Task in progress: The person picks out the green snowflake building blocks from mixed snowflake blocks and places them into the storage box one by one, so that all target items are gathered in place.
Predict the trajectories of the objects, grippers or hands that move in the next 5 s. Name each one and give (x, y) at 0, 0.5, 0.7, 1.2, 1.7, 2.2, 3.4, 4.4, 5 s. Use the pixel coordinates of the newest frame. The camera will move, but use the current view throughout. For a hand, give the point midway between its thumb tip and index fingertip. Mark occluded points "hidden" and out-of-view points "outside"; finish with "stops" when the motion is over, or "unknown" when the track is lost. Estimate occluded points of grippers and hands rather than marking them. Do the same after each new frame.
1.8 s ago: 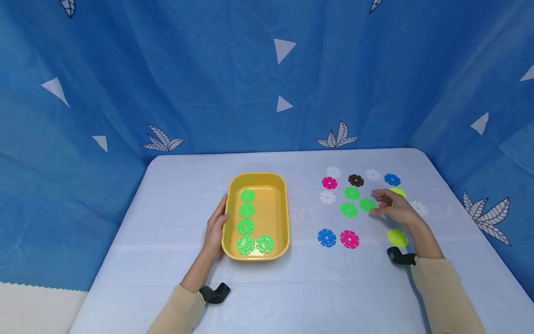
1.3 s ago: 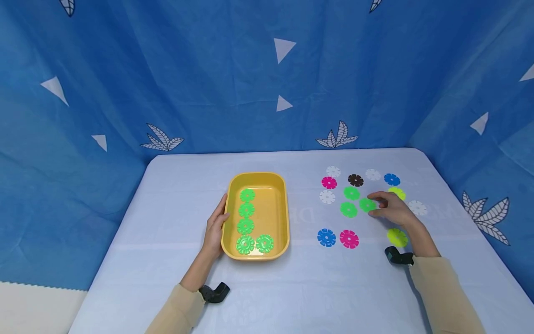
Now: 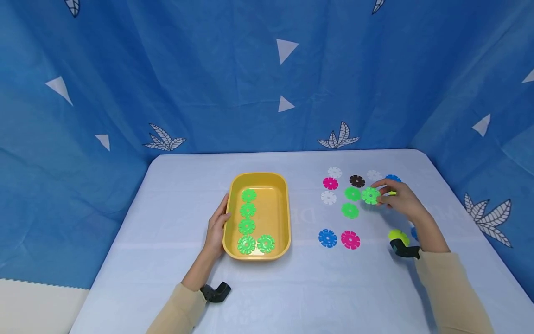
green snowflake block: (371, 196) (332, 195) (310, 195) (268, 202) (263, 216) (265, 224) stops
right hand: (376, 193) (335, 191) (312, 191) (271, 198) (262, 213) (265, 222) (265, 221) (340, 195) (357, 205)

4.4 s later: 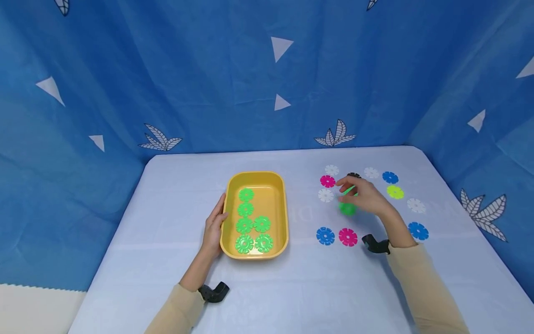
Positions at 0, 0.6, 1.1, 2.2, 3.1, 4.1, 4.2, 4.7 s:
green snowflake block: (347, 209) (347, 209) (347, 207) (348, 200) (285, 185) (261, 202) stops
right hand: (338, 193) (355, 203) (350, 208) (354, 196) (288, 181) (260, 197) (260, 198) (262, 202)

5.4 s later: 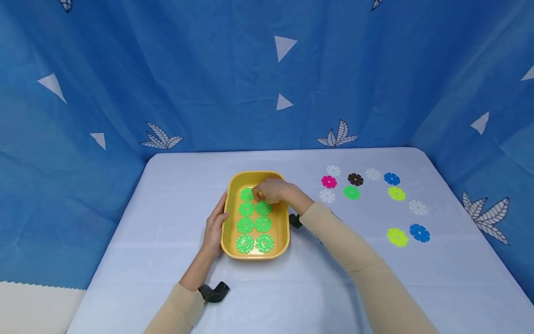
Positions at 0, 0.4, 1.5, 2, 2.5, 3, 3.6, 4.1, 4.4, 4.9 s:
green snowflake block: (351, 193) (351, 193) (351, 193) (352, 193) (352, 192) (353, 193) (343, 186) (302, 173) (275, 176) (263, 188)
right hand: (263, 201) (265, 189) (358, 189) (355, 194) (355, 194) (359, 192) (348, 182) (303, 169) (277, 171) (263, 182)

